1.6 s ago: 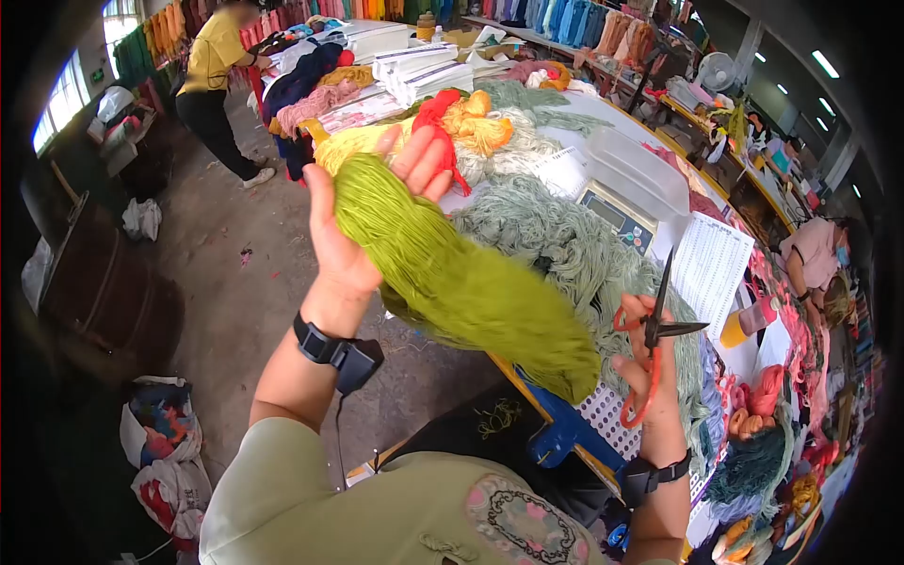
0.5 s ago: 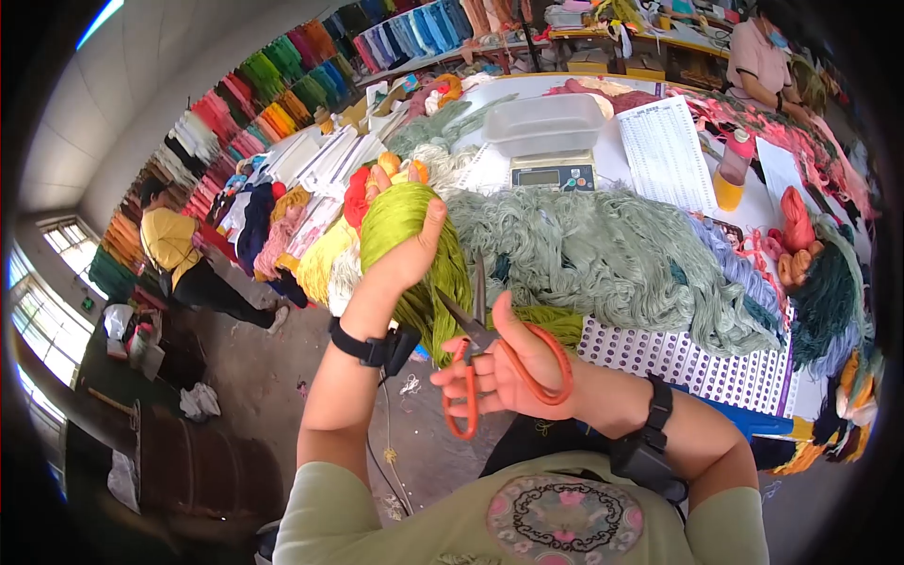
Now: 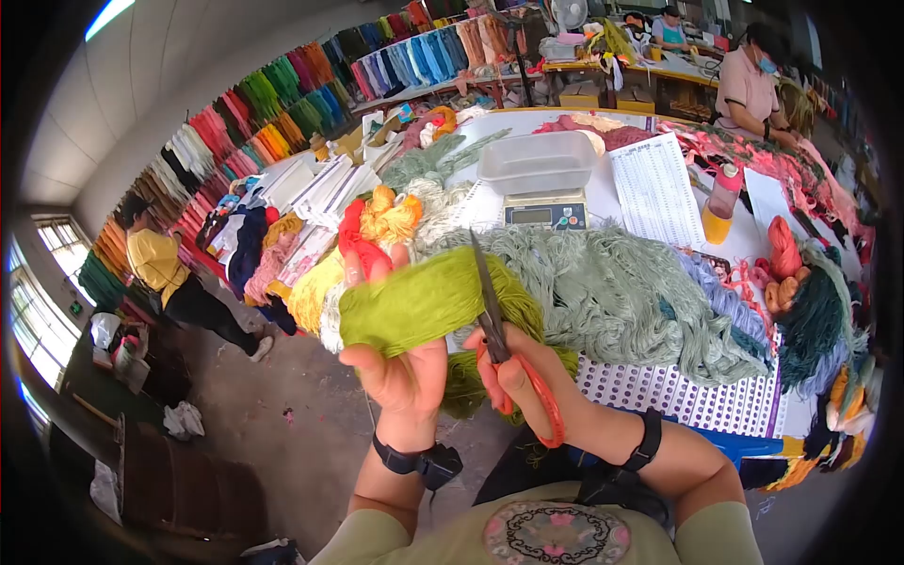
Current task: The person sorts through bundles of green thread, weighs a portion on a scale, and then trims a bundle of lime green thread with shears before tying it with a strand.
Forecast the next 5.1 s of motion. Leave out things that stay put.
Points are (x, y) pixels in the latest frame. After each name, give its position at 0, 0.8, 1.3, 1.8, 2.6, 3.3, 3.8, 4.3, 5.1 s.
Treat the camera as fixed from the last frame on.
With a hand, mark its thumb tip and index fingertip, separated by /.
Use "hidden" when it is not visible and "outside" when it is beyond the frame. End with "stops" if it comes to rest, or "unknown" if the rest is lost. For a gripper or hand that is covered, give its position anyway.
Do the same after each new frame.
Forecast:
lime green thread bundle: (441, 299) (462, 335) (466, 343) (482, 352) (474, 347) (509, 324) (488, 343) (487, 343) (483, 351)
orange-handled shears: (499, 343) (543, 381) (544, 387) (549, 380) (574, 356) (638, 301) (601, 346) (558, 381) (601, 348)
left hand: (342, 362)/(351, 264) (452, 334)/(490, 349) (461, 340)/(488, 357) (490, 358)/(514, 361) (474, 330)/(498, 346) (538, 357)/(535, 282) (405, 278)/(464, 240) (425, 270)/(469, 244) (402, 274)/(441, 244)
right hand: (497, 370)/(476, 348) (532, 408)/(536, 401) (535, 403)/(536, 412) (542, 391)/(539, 410) (583, 354)/(558, 382) (598, 342)/(597, 250) (592, 373)/(582, 324) (546, 408)/(542, 381) (574, 386)/(567, 353)

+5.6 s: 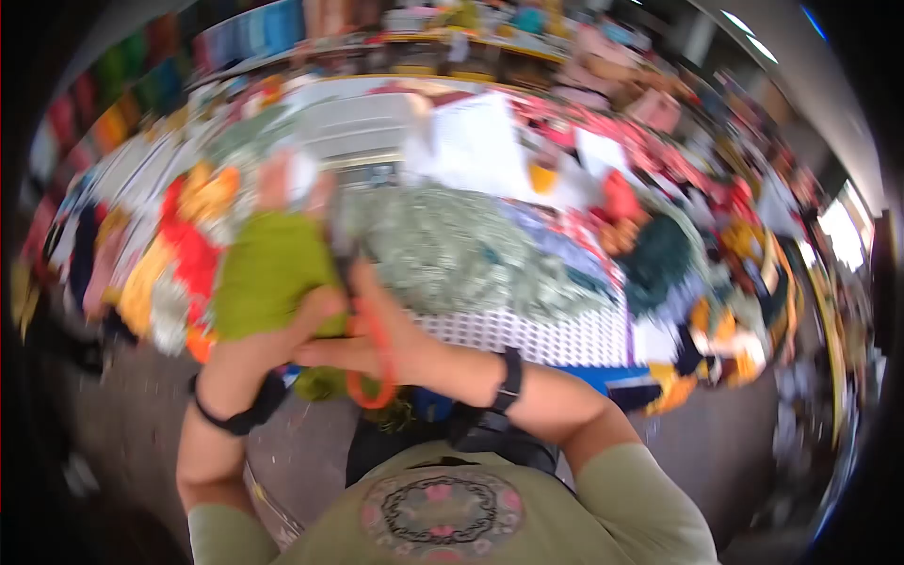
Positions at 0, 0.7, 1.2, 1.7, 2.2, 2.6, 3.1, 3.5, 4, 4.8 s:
lime green thread bundle: (278, 282) (339, 381) (286, 340) (322, 330) (320, 329) (314, 329) (309, 334) (276, 342) (334, 296) (361, 305)
orange-handled shears: (356, 304) (582, 337) (672, 322) stops
large sage green thread bundle: (445, 251) (445, 251) (445, 251) (409, 231) (399, 225) (379, 232) (375, 235) (374, 234) (403, 235) (403, 235)
left hand: (336, 290)/(323, 196) (86, 296)/(142, 204) (268, 282)/(279, 285) (353, 300)/(356, 306) (357, 304)/(357, 305) (352, 303)/(353, 303) (346, 300)/(349, 302) (264, 302)/(286, 299) (361, 266)/(387, 253) (395, 268)/(419, 262)
right hand: (320, 354)/(336, 241) (563, 368)/(563, 297) (677, 327)/(679, 305) (545, 304)/(540, 279) (484, 315)/(458, 290) (451, 262)/(440, 241) (371, 297)/(358, 281) (380, 287)/(374, 271) (382, 293)/(378, 282) (412, 286)/(407, 288)

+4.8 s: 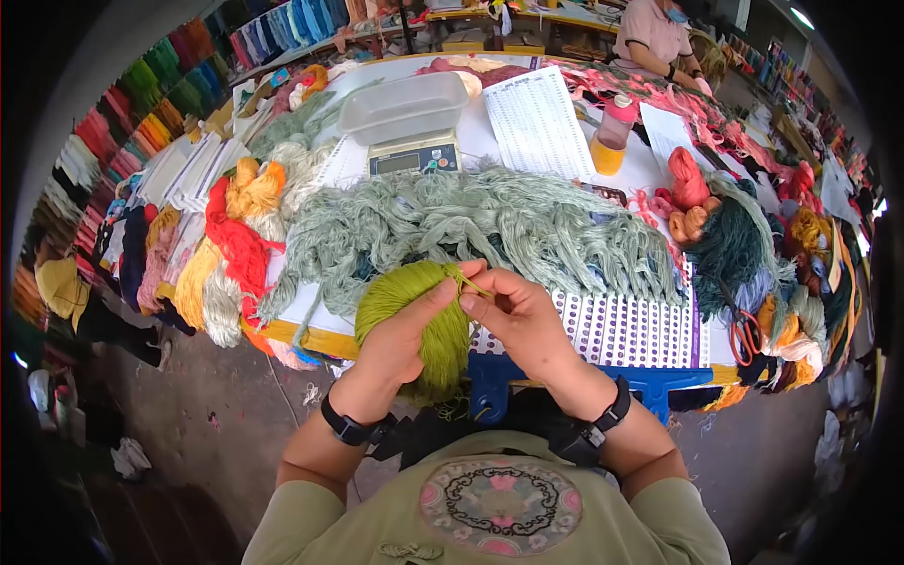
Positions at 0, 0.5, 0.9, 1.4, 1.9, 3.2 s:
lime green thread bundle: (412, 318) (412, 314) (412, 315) (411, 315) (414, 321) (284, 323)
left hand: (448, 278)/(476, 267) (447, 279)/(472, 276) (441, 273)/(471, 269) (443, 280)/(469, 271) (435, 277)/(476, 270) (298, 276)/(313, 261)
right hand: (468, 295)/(463, 297) (480, 292)/(476, 291) (469, 292)/(464, 284) (483, 285)/(473, 281) (466, 303)/(460, 293) (582, 228)/(571, 220)

